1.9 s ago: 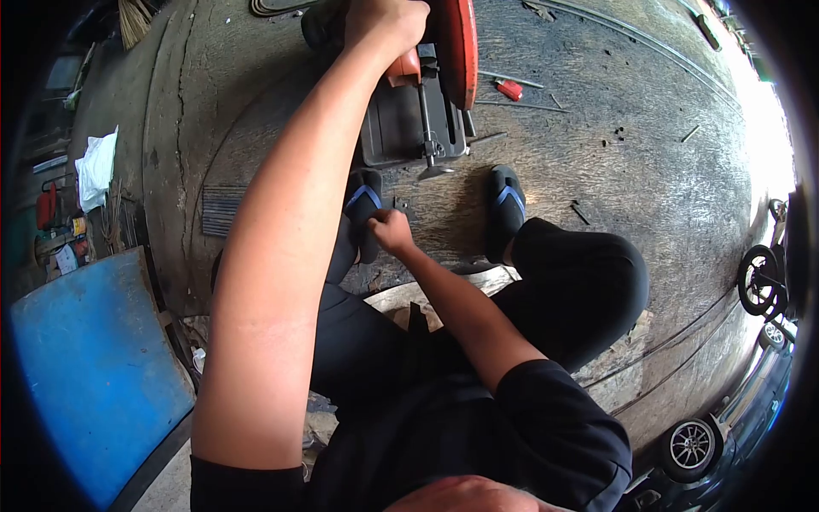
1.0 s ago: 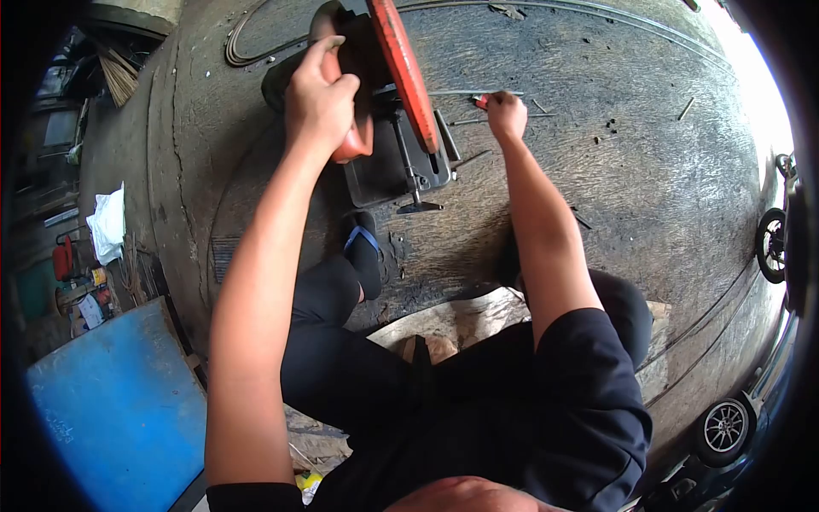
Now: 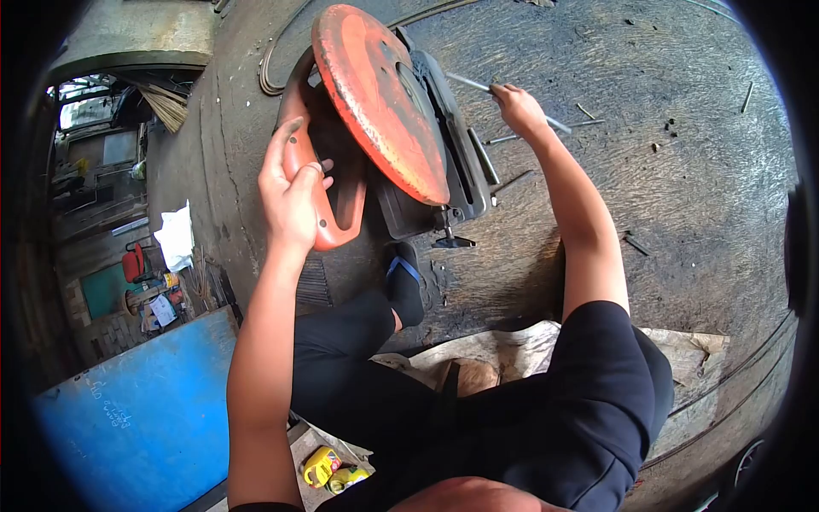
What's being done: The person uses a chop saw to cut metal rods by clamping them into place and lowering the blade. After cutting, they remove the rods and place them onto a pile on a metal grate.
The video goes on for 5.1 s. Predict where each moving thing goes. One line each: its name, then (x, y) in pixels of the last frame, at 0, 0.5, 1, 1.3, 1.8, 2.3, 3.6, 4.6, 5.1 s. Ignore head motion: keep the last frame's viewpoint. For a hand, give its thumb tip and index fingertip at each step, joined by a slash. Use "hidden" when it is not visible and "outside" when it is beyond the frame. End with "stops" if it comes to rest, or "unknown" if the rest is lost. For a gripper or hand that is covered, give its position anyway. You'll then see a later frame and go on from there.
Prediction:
orange chop saw: (371, 122) (362, 136) (379, 127) (381, 133) stops
long metal rod: (511, 99) (500, 195) (504, 201) (501, 203) (485, 198) (481, 202) (479, 204) (495, 196) (489, 200)
left hand: (312, 168)/(297, 121) (308, 162)/(287, 114) (320, 146)/(273, 127) (321, 150)/(298, 128) (314, 149)/(299, 131) stops
right hand: (498, 97)/(492, 89) (496, 171)/(488, 182) (502, 189)/(493, 197) (497, 193)/(488, 204) (480, 188)/(473, 200) (477, 194)/(468, 205) (468, 198)/(465, 202) (493, 184)/(482, 198) (483, 185)/(477, 203)

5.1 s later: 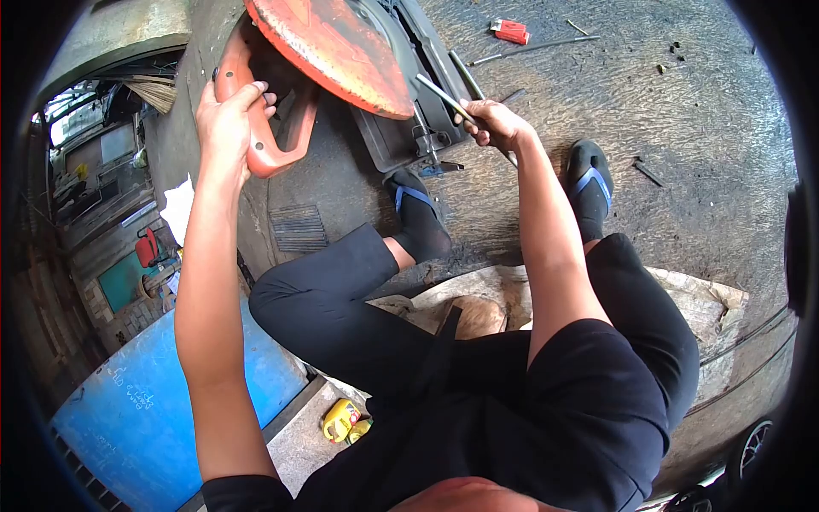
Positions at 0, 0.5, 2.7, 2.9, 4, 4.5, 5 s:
right hand: (462, 101)/(457, 121) (458, 102)/(451, 123) (444, 115)/(451, 121) (454, 104)/(450, 115) (445, 107)/(444, 120) stops

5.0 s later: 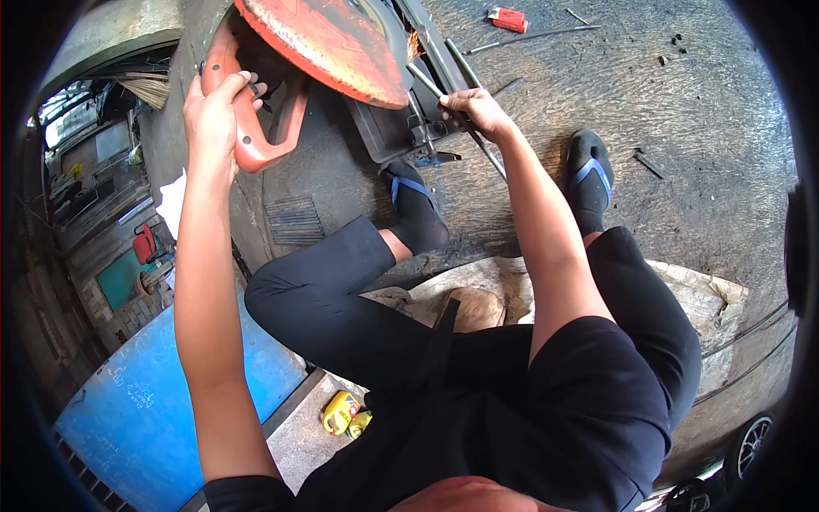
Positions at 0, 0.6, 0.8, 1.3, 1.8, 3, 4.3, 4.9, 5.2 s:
long metal rod: (461, 116) (460, 117) (468, 98) (522, 54) (504, 58) (501, 47) (491, 32) (499, 65) (494, 62)
right hand: (442, 101)/(440, 107) (437, 106)/(442, 108) (444, 92)/(453, 94) (478, 43)/(485, 52) (456, 54)/(466, 61) (456, 56)/(457, 57) (451, 47)/(454, 36) (473, 57)/(485, 71) (463, 48)/(474, 73)

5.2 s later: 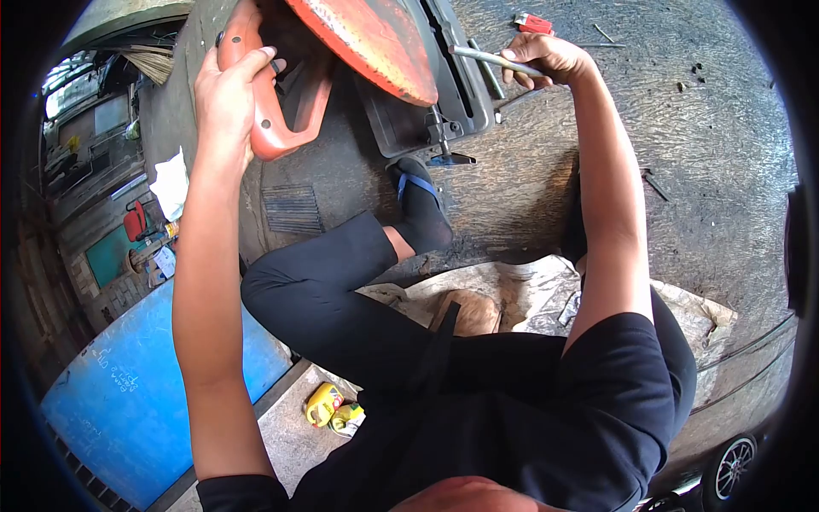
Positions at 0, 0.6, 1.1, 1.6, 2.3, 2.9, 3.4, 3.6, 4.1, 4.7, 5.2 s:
orange chop saw: (352, 46) (353, 50) (353, 51) (346, 39) (347, 37) (353, 42) (315, 17) stops
long metal rod: (527, 70) (525, 77) (524, 61) (526, 44) (526, 34) (550, 86) (322, 329) (262, 403) (254, 337) (208, 252) (227, 203)
left hand: (268, 48)/(255, 35) (269, 49)/(255, 36) (269, 50)/(255, 38) (268, 47)/(259, 36) (265, 48)/(258, 35) (267, 42)/(257, 34) (251, 216)/(234, 198) (223, 400)/(221, 380) (219, 332)/(220, 322) (188, 254)/(191, 219) (164, 201)/(172, 175)
right hand: (499, 52)/(505, 79) (503, 70)/(498, 82) (483, 63)/(492, 62) (477, 56)/(481, 53) (476, 47)/(484, 37) (508, 108)/(518, 107) (289, 330)/(322, 308) (228, 381)/(269, 390) (225, 290)/(264, 325) (240, 265)/(219, 278) (229, 245)/(258, 124)

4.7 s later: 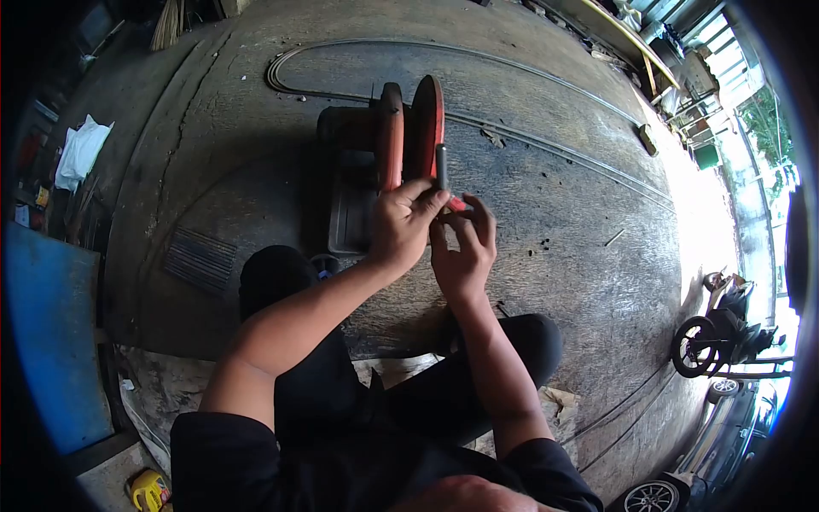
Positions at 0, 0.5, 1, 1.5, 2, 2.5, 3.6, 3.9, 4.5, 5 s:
orange chop saw: (399, 138) (399, 138) (399, 138) (399, 138) (399, 138) (399, 138) (403, 160) (400, 157) stops
long metal rod: (443, 202) (437, 194) (444, 199) (442, 194) (487, 211) (476, 234) (431, 243) (426, 243) stops
left hand: (444, 195)/(449, 187) (376, 157)/(385, 153) (374, 169)/(388, 161) (376, 180)/(387, 170) (436, 247)/(442, 246) (417, 170)/(412, 132) (410, 138)/(396, 125) (407, 137)/(393, 126) (410, 131)/(396, 121) (409, 131)/(390, 118)
right hand: (441, 218)/(450, 214) (451, 207)/(456, 182) (456, 204)/(446, 191) (477, 196)/(457, 189) (503, 198)/(486, 193) (479, 222)/(465, 237) (434, 235)/(422, 244) (428, 233)/(417, 245) stops

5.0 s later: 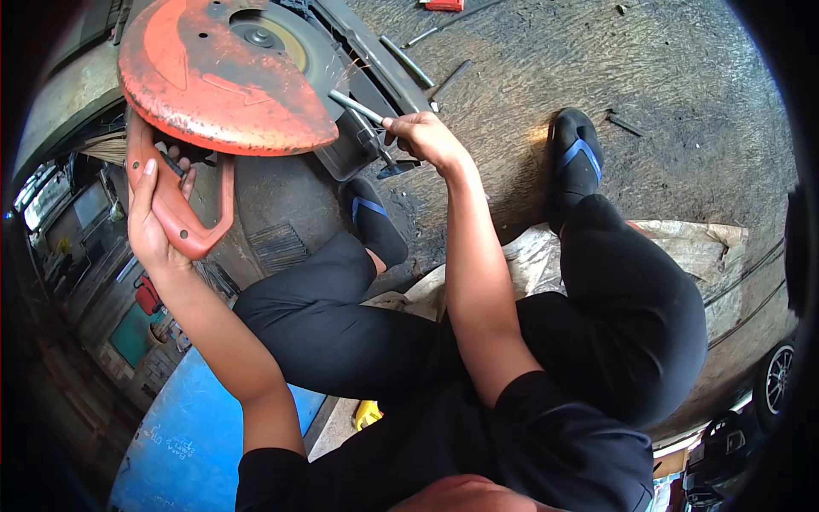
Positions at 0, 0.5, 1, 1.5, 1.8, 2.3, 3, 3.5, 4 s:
long metal rod: (402, 132) (399, 132) (399, 135) (427, 118) (443, 47) (442, 37) (393, 37) (378, 42) (376, 41)
right hand: (383, 123)/(389, 143) (382, 125)/(388, 142) (379, 134)/(389, 141) (390, 114)/(406, 104) (394, 57)/(406, 46) (394, 60)/(418, 57) (373, 41)/(387, 32) (354, 26)/(364, 17) (349, 17)/(354, 9)

